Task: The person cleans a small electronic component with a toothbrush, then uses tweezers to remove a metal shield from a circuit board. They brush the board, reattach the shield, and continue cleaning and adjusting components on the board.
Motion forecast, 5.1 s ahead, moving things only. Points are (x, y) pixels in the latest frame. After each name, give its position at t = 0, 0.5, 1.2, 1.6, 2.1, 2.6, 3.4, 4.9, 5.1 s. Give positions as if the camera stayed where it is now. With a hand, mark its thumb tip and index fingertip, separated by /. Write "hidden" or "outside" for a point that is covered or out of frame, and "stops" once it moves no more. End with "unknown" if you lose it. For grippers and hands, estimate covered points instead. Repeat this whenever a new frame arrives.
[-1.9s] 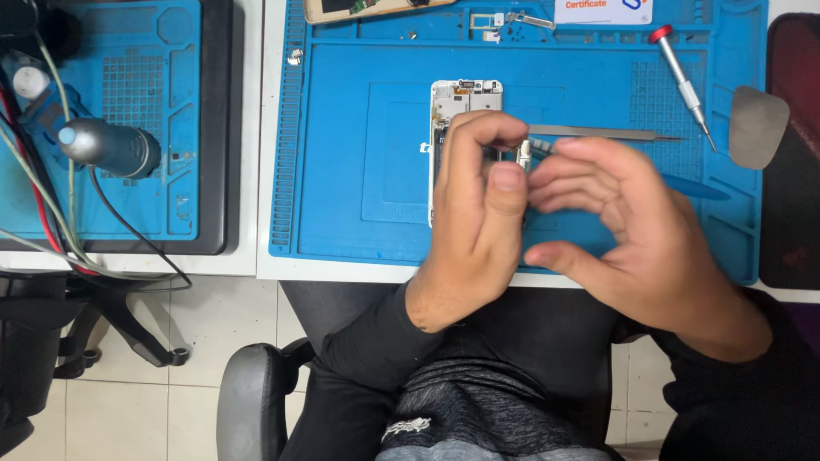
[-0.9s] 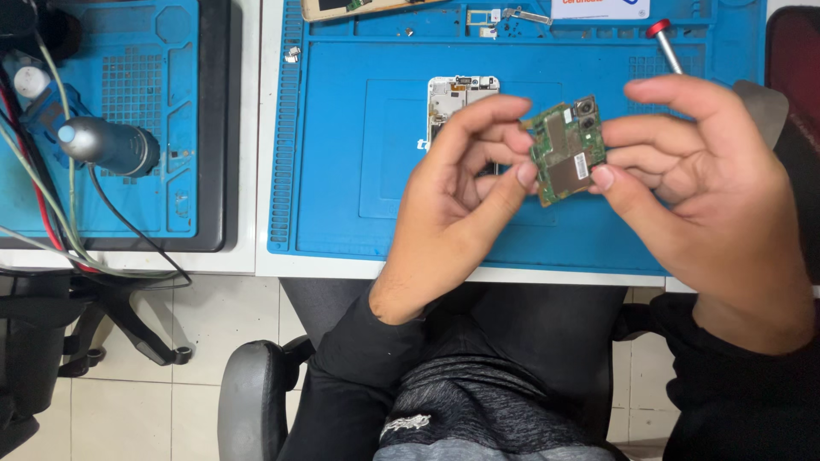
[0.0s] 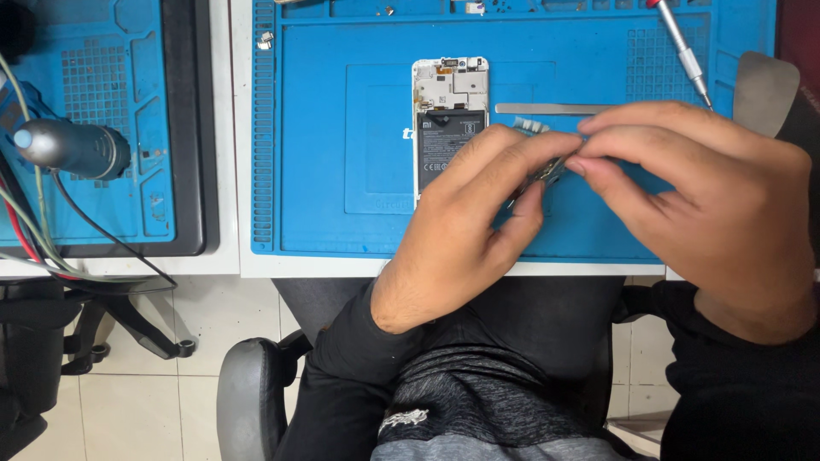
green circuit board: (543, 174) (558, 179) (548, 169) (534, 160) (498, 154) (459, 145) (452, 126) stops
small dual camera module: hidden hidden (590, 149) (605, 147) (602, 144) (565, 170) (548, 193) (507, 170) (509, 165)
left hand: (543, 191)/(570, 143) (542, 202)/(575, 155) (532, 186)/(541, 126) (518, 177)/(520, 119) (481, 169)/(464, 117) (447, 150)/(422, 95) (531, 215)/(533, 180) (505, 180)/(506, 148) (502, 178)/(500, 143)
right hand: (574, 160)/(591, 141) (577, 179)/(593, 157) (608, 144)/(611, 115) (619, 140)/(612, 88) (618, 128)/(611, 112) (579, 179)/(594, 167) (560, 209)/(565, 167) outside unknown

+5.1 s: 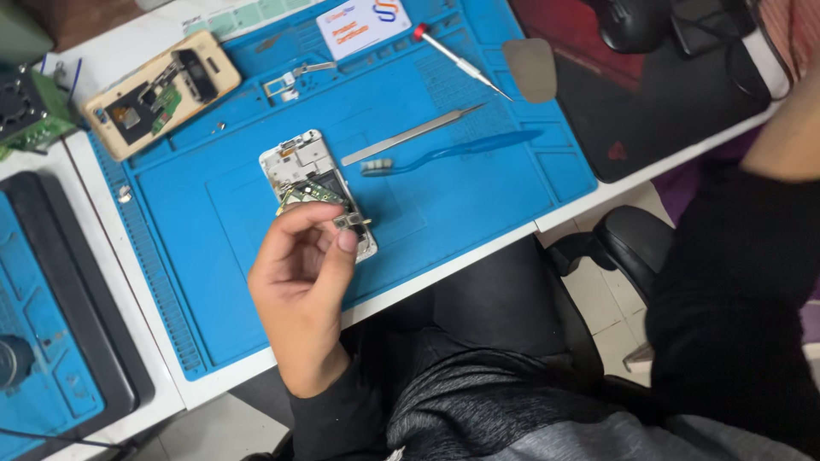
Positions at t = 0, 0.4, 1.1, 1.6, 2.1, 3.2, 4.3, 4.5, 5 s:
small dual camera module: (351, 223) (354, 219) (368, 205) (373, 221) (402, 219) (364, 225) (388, 235) stops
black and green toothbrush: hidden hidden (444, 212) (454, 214) (422, 155) (453, 201) (448, 216) (448, 202) (443, 217)
left hand: (352, 235)/(334, 211) (356, 233)/(340, 208) (375, 230)/(354, 205) (379, 244)/(357, 220) (395, 246)/(384, 222) (370, 254)/(355, 226) (384, 263)/(368, 235) stops

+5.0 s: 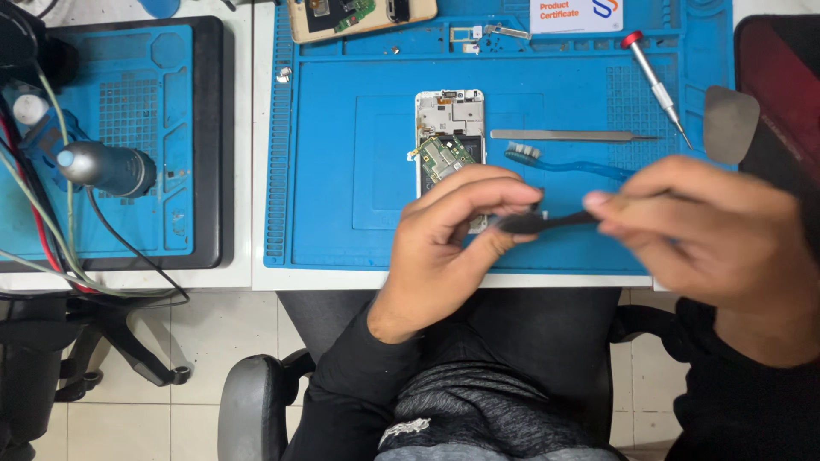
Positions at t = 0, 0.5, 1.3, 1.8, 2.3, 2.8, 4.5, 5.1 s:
green circuit board: (443, 156) (443, 156) (443, 156) (443, 156) (443, 156) (443, 156) (443, 156) (467, 130)
small dual camera module: (536, 209) (529, 213) (513, 206) (517, 203) (516, 206) (518, 201) hidden hidden
black and green toothbrush: (589, 216) (587, 223) (678, 181) (600, 203) (641, 174) (653, 183) (626, 111) (637, 112)
left hand: (518, 228)/(525, 193) (513, 228)/(516, 195) (506, 223)/(504, 190) (511, 225)/(511, 194) (510, 222)/(510, 193) (509, 220)/(512, 188) (381, 113)/(372, 84) (456, 176)/(453, 111)
right hand: (610, 211)/(602, 193) (604, 216)/(598, 192) (683, 190)/(674, 167) (636, 198)/(628, 185) (650, 206)/(634, 190) (649, 225)/(633, 210) (641, 124)/(637, 110) (646, 132)/(645, 112)

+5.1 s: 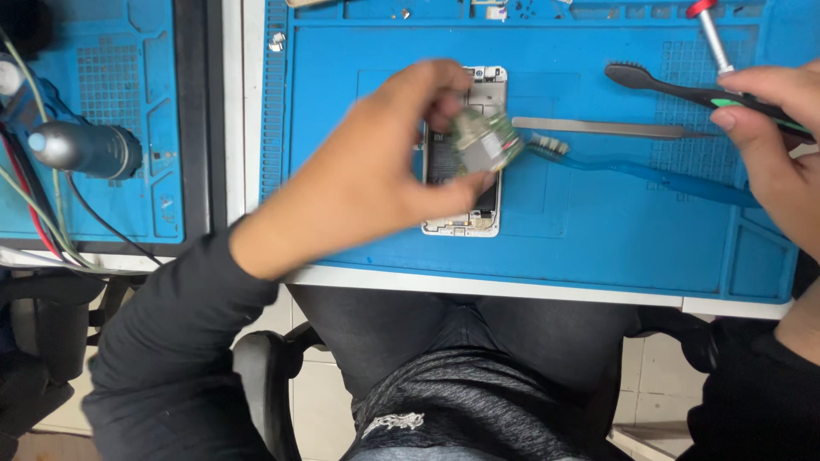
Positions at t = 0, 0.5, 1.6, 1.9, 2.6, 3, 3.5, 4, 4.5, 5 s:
green circuit board: (484, 140) (508, 110) (539, 162) (543, 156) (488, 90) (434, 88) (451, 216) (500, 240) (512, 246) (509, 255)
black and green toothbrush: (717, 99) (722, 107) (675, 143) (751, 89) (749, 128) (687, 141) stops
metal tweezers: (612, 129) (612, 129) (612, 129) (612, 129) (612, 129) (591, 138) (810, 125) (721, 241) (694, 256) (673, 252)
left hand: (471, 176)/(473, 89) (447, 102)/(530, 93) (505, 144)/(570, 119) (507, 139)/(571, 114) (423, 83)/(478, 27) (432, 105)/(423, 7) (505, 232)/(466, 111) (533, 265)/(504, 203) (535, 261)/(511, 220) (544, 269)/(512, 227)
right hand: (720, 117)/(724, 91) (722, 122)/(725, 97) (711, 192)/(704, 175) (747, 158)/(736, 129) (705, 142)/(685, 121) (668, 155)/(635, 125) (770, 126)/(778, 81) (689, 217)/(770, 183) (668, 240)/(711, 205) (657, 242)/(697, 200)

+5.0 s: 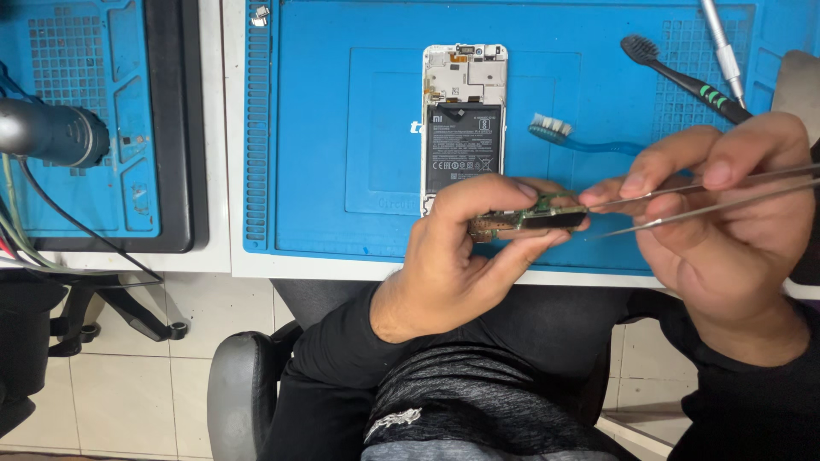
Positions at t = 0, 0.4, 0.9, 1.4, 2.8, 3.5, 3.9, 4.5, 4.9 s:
green circuit board: (529, 216) (528, 219) (528, 222) (527, 224) (521, 246) (519, 245) (527, 249) (568, 231) (563, 231)
metal tweezers: (717, 199) (715, 202) (702, 218) (705, 212) (686, 264) (678, 215) (672, 208) (659, 236) (660, 237)
left hand: (554, 236)/(524, 192) (550, 234)/(520, 196) (549, 232)/(520, 200) (548, 234)/(518, 201) (571, 258)/(498, 217) (569, 254)/(492, 220) (571, 261)/(501, 220) (566, 245)/(545, 216) (556, 242)/(545, 217)
right hand: (665, 205)/(707, 160) (669, 207)/(698, 172) (656, 226)/(650, 219) (665, 221)/(653, 204) (638, 272)/(683, 248) (651, 228)/(667, 202) (665, 225)/(669, 212) (682, 242)/(693, 220) (666, 248)/(692, 221)

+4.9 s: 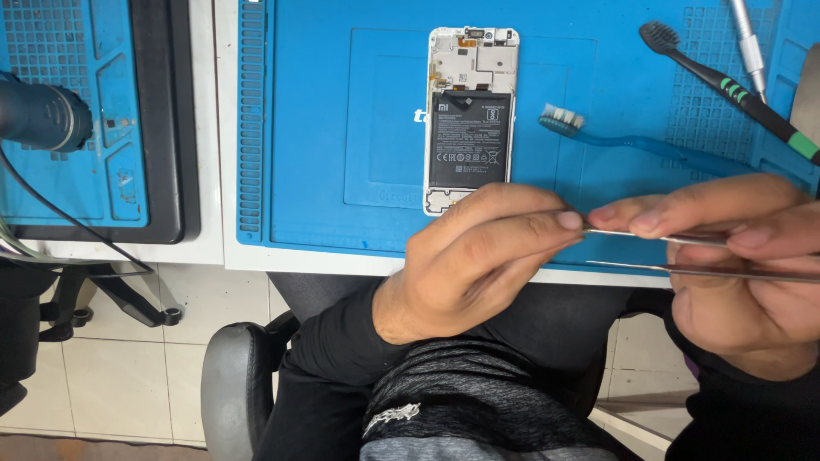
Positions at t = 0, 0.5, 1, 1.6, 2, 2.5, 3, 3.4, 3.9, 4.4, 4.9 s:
green circuit board: (582, 231) (576, 231) (576, 226) (555, 232) (556, 234) (574, 232) (578, 232) (582, 234) (580, 229) (581, 230) (572, 234)
metal tweezers: (717, 256) (713, 214) (714, 244) (717, 226) (717, 231) (716, 209) (715, 234) (715, 226) (711, 224) (709, 202) (719, 221)
left hand: (572, 241)/(565, 217) (563, 233)/(552, 212) (574, 242)/(552, 209) (578, 252)/(552, 202) (577, 254)/(549, 205) (579, 251)/(555, 206) (579, 252)/(558, 213) (582, 250)/(565, 214) (581, 250)/(564, 209) (582, 251)/(566, 209) (583, 254)/(558, 208)
right hand: (688, 249)/(721, 224) (687, 212)/(686, 188) (692, 235)/(707, 204) (700, 220)/(660, 198) (696, 223)/(644, 211) (688, 206)/(688, 172) (695, 227)/(649, 214) (709, 222)/(680, 198) (693, 203)/(649, 199) (685, 195)/(693, 164) (701, 214)/(656, 206)

